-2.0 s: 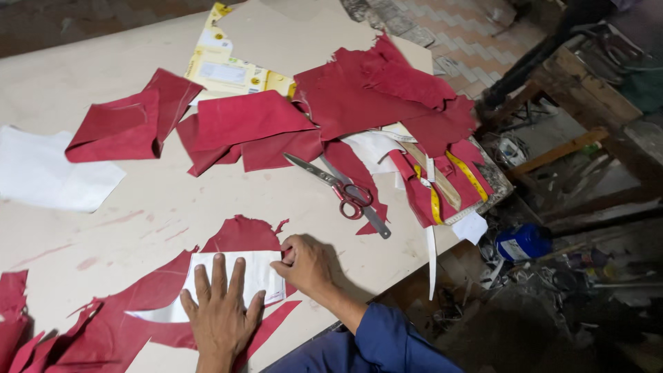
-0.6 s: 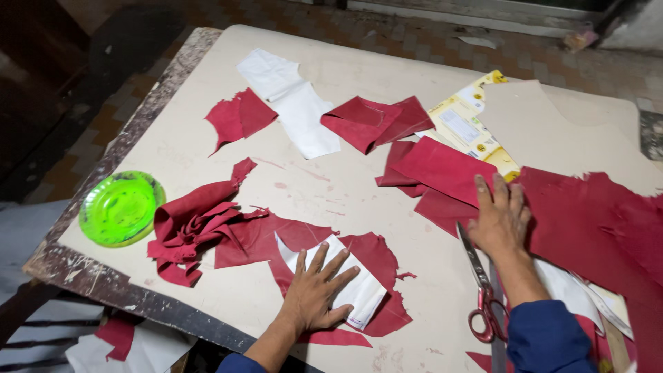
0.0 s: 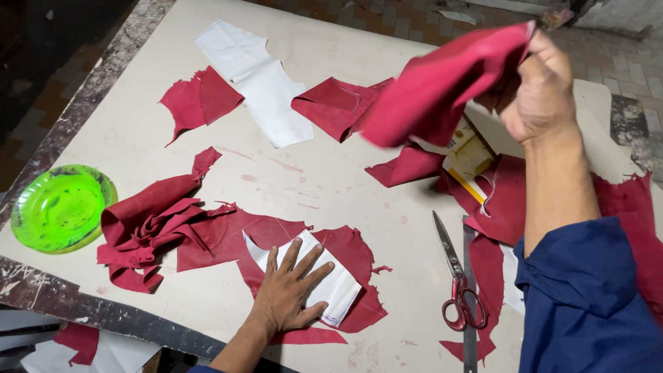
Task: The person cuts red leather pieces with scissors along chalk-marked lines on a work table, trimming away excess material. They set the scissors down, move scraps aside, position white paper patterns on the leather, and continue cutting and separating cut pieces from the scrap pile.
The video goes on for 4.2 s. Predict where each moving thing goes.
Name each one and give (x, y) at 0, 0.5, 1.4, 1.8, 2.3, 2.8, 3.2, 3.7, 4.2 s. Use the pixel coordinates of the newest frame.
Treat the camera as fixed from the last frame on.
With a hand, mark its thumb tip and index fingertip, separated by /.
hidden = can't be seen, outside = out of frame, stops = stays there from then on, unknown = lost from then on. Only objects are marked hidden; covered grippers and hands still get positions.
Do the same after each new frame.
white paper pattern with short point: (512, 275) (512, 275) (512, 275) (512, 275) (512, 275) (512, 275) (512, 275) (522, 249) (511, 268)
large cut red leather panel: (445, 85) (365, 106) (347, 107) stops
large ragged red leather piece: (622, 212) (622, 212) (585, 230) (570, 211) (473, 144) stops
beige cardboard pattern sheet: (537, 120) (537, 120) (537, 120) (537, 120) (537, 120) (616, 188) (597, 139) (580, 130) (580, 130)
left hand: (327, 304)/(332, 263) (328, 305)/(332, 265) (308, 306)/(311, 268) (318, 310)/(324, 270) (317, 305)/(324, 263) (312, 300)/(317, 259) (309, 302)/(315, 261) (321, 303)/(328, 264) (324, 302)/(332, 263)
right hand: (514, 45)/(498, 39) (383, 177)/(383, 169) (632, 276)/outside (657, 237)/(652, 209) outside outside/(662, 286) (637, 228)/(643, 220) (519, 283)/(524, 280) (532, 311)/(539, 309)

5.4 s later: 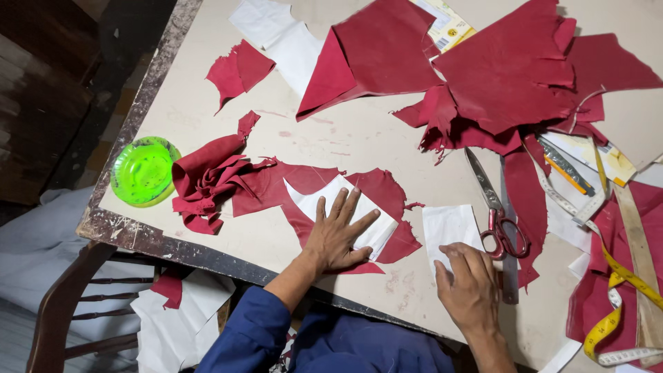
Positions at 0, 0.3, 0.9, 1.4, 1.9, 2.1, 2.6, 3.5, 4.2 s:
white paper pattern with long pointed tail: (348, 213) (348, 213) (348, 213) (336, 202) (337, 203) (353, 217) stops
white paper pattern with short point: (452, 236) (447, 249) (409, 234) (365, 225) (378, 230) (423, 242) outside outside hidden
folded red suede piece: (627, 264) (627, 264) (627, 264) (627, 264) (627, 264) (627, 264) (627, 264) outside outside
left hand: (371, 250)/(378, 210) (372, 249)/(378, 211) (362, 249)/(365, 215) (336, 226)/(342, 216) (357, 242)/(356, 213) (357, 243)/(358, 218) (353, 242)/(354, 222) (350, 233)/(345, 214) (358, 245)/(360, 215)
right hand: (440, 265)/(448, 247) (453, 261)/(483, 232) (452, 235)/(465, 221) (391, 229)/(414, 220) (401, 237)/(409, 230) (441, 257)/(447, 253) outside outside outside

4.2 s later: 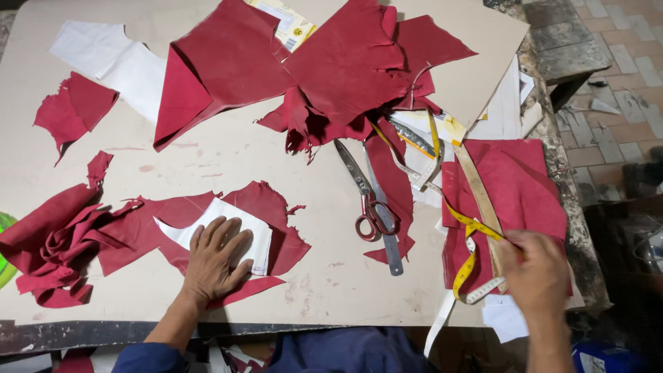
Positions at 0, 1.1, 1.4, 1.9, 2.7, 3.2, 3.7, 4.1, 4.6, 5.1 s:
white paper pattern with long pointed tail: (230, 234) (230, 234) (230, 234) (230, 234) (225, 237) (339, 172) (340, 218) (322, 226) (240, 236) (248, 237)
large ragged red leather piece: (347, 60) (347, 60) (347, 60) (331, 71) (291, 97) stops
long chalk-marked red leather scrap: (126, 236) (126, 236) (126, 236) (126, 236) (126, 236) (126, 236) (122, 237) (107, 241) (73, 235) (73, 235)
yellow and white measuring tape: (474, 226) (469, 265) (426, 220) stops
folded red suede piece: (508, 207) (511, 211) (461, 223) stops
curved wooden ruler: (484, 207) (479, 192) (478, 205) stops
left hand: (250, 261)/(246, 231) (254, 264)/(253, 227) (254, 264)/(252, 226) (255, 263)/(251, 224) (252, 264)/(247, 223) (245, 248)/(209, 215) (225, 236)/(209, 203) (199, 249)/(204, 223) (229, 283)/(226, 258) (261, 274)/(252, 232)
right hand: (499, 242)/(509, 232) (441, 224)/(458, 205) (355, 167)/(356, 145) unknown

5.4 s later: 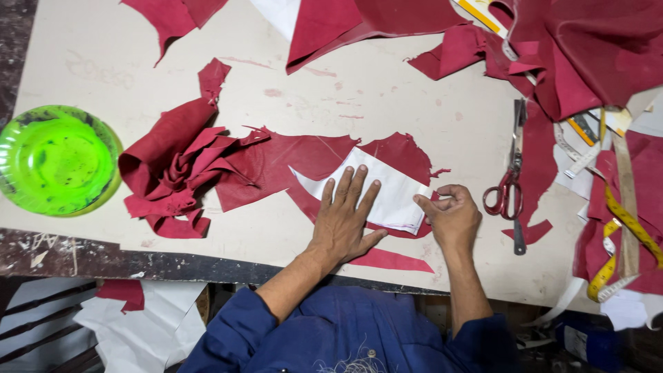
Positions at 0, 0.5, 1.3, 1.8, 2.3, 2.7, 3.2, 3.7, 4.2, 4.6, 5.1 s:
white paper pattern with long pointed tail: (378, 192) (368, 186) (371, 194) (364, 184) (359, 182) (350, 181) stops
left hand: (387, 233)/(376, 181) (399, 230)/(388, 174) (325, 181)/(330, 169) (315, 184)/(320, 155) (310, 178)/(314, 157) (300, 176)/(305, 153) (295, 179)/(306, 145) (358, 210)/(366, 177) (368, 215)/(370, 177) (369, 213)/(372, 176) (374, 222)/(377, 178)
right hand: (417, 198)/(439, 193) (416, 184)/(432, 162) (397, 207)/(402, 189) (394, 196)/(406, 173) (400, 200)/(393, 167) (395, 198)/(388, 165) (392, 204)/(388, 168) (391, 205)/(386, 165) (390, 206)/(387, 166) (392, 206)/(388, 166) (452, 191)/(456, 174)

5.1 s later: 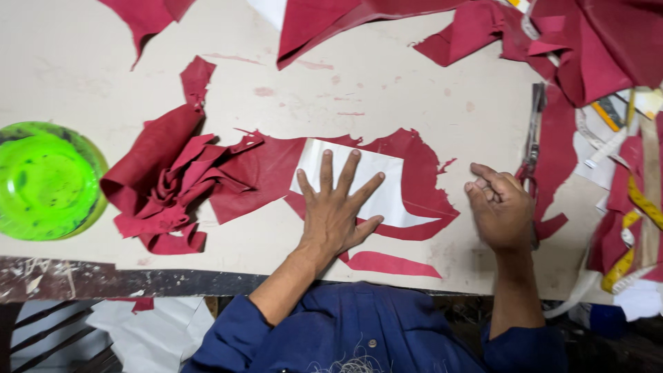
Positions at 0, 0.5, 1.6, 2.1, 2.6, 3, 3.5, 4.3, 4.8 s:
white paper pattern with long pointed tail: (352, 182) (349, 178) (355, 176) (341, 171) (351, 178) stops
red-handled scissors: (531, 155) (531, 155) (426, 152) (362, 166) (356, 167) (362, 181) stops
large cut red leather panel: (347, 15) (347, 15) (347, 15) (347, 15) (347, 15) (347, 15) (347, 15) (347, 15) outside
long chalk-marked red leather scrap: (249, 178) (249, 178) (249, 178) (249, 178) (249, 178) (197, 146) (256, 149) (220, 161) (220, 161)
left hand: (380, 222)/(382, 176) (380, 219)/(381, 175) (380, 215)/(361, 157) (371, 216)/(349, 157) (279, 199)/(252, 157) (141, 174)/(113, 152) (250, 194)/(256, 182) (317, 69)/(284, 2) outside
right hand: (464, 188)/(468, 169) (371, 247)/(387, 202) (421, 170)/(431, 150) (360, 176)/(367, 156) (354, 186)/(365, 161) (408, 201)/(420, 179) (426, 195)/(441, 178) (489, 212)/(505, 197) (480, 213)/(495, 202)

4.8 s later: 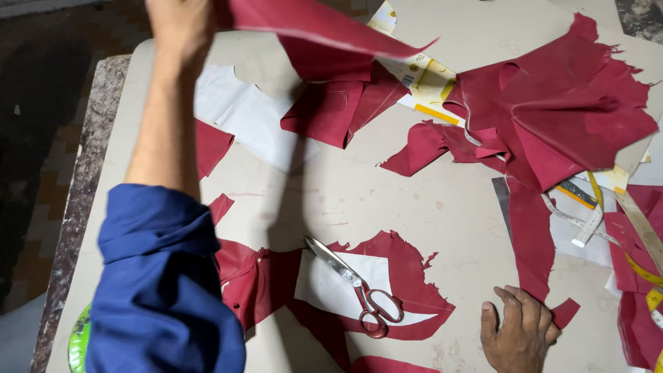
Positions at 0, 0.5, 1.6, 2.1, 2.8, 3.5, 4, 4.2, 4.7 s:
white paper pattern with long pointed tail: (342, 287) (342, 287) (342, 287) (342, 287) (342, 287) (342, 287) (331, 292) (328, 289) (343, 302)
large cut red leather panel: (306, 26) (227, 124) stops
large ragged red leather piece: (565, 109) (565, 109) (428, 33) (425, 46) stops
yellow and white measuring tape: (632, 259) (632, 259) (513, 154) (487, 162) stops
tapered red leather strip: (532, 236) (532, 236) (446, 118) hidden hidden hidden hidden hidden hidden
small white tailor's chalk: hidden hidden hidden (542, 159) (526, 151) (379, 259) (295, 263) (295, 258) hidden
left hand: outside (413, 158)/(427, 106) outside (372, 300)/(371, 283) (346, 366)/(338, 350) (330, 305)/(305, 280) (329, 310)/(314, 280) (328, 310)/(314, 280) (327, 318)/(317, 294)
right hand: (487, 306)/(499, 292) (485, 308)/(500, 293) (484, 311)/(503, 296) (548, 178)/(537, 163) (515, 147)/(522, 143) (384, 265)/(376, 252) (302, 265)/(293, 262) (303, 261)/(295, 257) (296, 285)/(280, 282)

